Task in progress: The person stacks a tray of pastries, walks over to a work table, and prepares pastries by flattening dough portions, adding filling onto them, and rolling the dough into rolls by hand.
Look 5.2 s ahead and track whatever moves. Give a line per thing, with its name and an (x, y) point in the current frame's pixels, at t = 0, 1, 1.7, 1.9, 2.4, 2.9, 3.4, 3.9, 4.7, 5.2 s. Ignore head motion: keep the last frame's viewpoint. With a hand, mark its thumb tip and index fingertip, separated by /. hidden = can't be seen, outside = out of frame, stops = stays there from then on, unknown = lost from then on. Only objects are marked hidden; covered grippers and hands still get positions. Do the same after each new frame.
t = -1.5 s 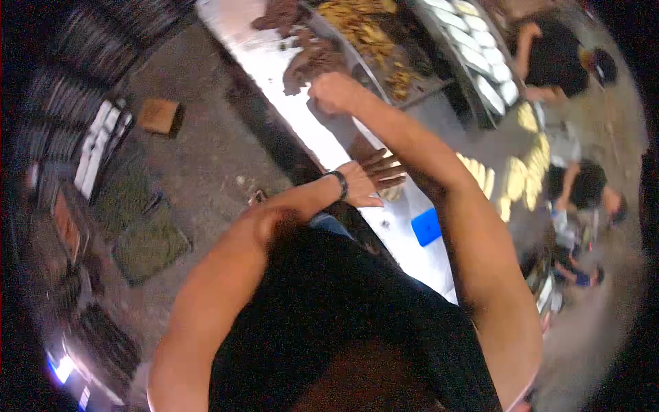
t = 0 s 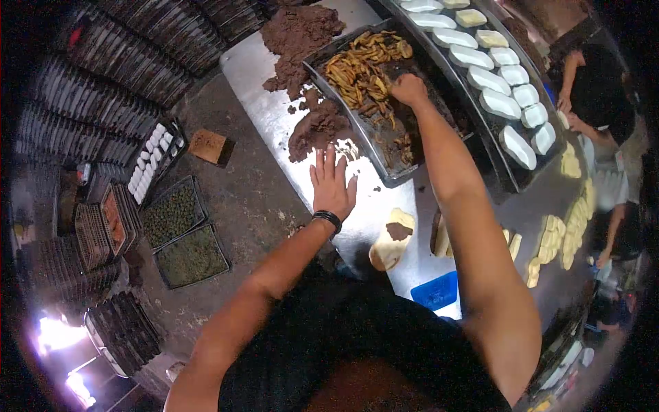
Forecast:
pale dough piece: (391, 241) (391, 241) (389, 243) (392, 235) (388, 242) (378, 250) (389, 242) (449, 221) (444, 231) (444, 231)
pale dough piece: hidden (531, 279) (531, 279) (531, 279) (531, 279) (531, 279) (531, 279) (531, 279) (531, 277) (479, 280)
golden banana slice: hidden (423, 187) (400, 228) hidden hidden hidden hidden hidden hidden hidden
left hand: (354, 179)/(341, 158) (353, 202)/(355, 182) (392, 236)/(393, 226) (376, 277)/(383, 256) (360, 280)/(370, 260) (344, 284)/(354, 271) (321, 231)/(329, 224) (380, 228)/(384, 223) (386, 232)/(391, 221) (460, 260)/(460, 253)
right hand: (390, 88)/(399, 85) (429, 195)/(436, 186) (401, 234)/(401, 221) (390, 269)/(388, 254) (386, 274)/(386, 256) (375, 244)/(382, 233) (370, 239)/(398, 223) (463, 278)/(479, 274) (533, 276)/(535, 284) (478, 289)/(488, 286)

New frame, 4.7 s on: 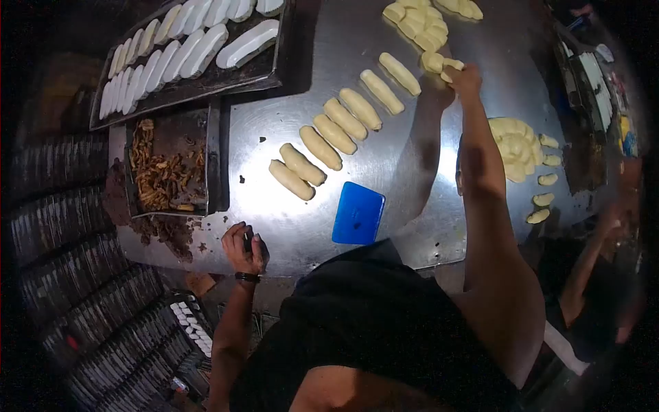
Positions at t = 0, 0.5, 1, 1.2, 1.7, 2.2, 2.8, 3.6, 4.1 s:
pale dough piece: (451, 69) (345, 178) (227, 305) (184, 298) (263, 240) (255, 253) stops
dab of brown paste: hidden hidden hidden hidden hidden hidden (188, 238) (223, 232) (251, 228)
left hand: (254, 237)/(247, 227) (268, 215)/(274, 202) (188, 282)/(210, 285) (195, 264)/(215, 260) (266, 241)/(254, 219) (276, 244)/(269, 222) (298, 290)/(292, 262) (211, 251)/(206, 247) (213, 249)/(201, 241)
right hand: (449, 68)/(464, 68) (357, 184)/(363, 168) (217, 292)/(225, 289) (193, 301)/(200, 293) (286, 288)/(283, 253) (176, 239)/(173, 238) (194, 234)/(191, 231) (216, 212)/(208, 186) (176, 162)/(166, 155)

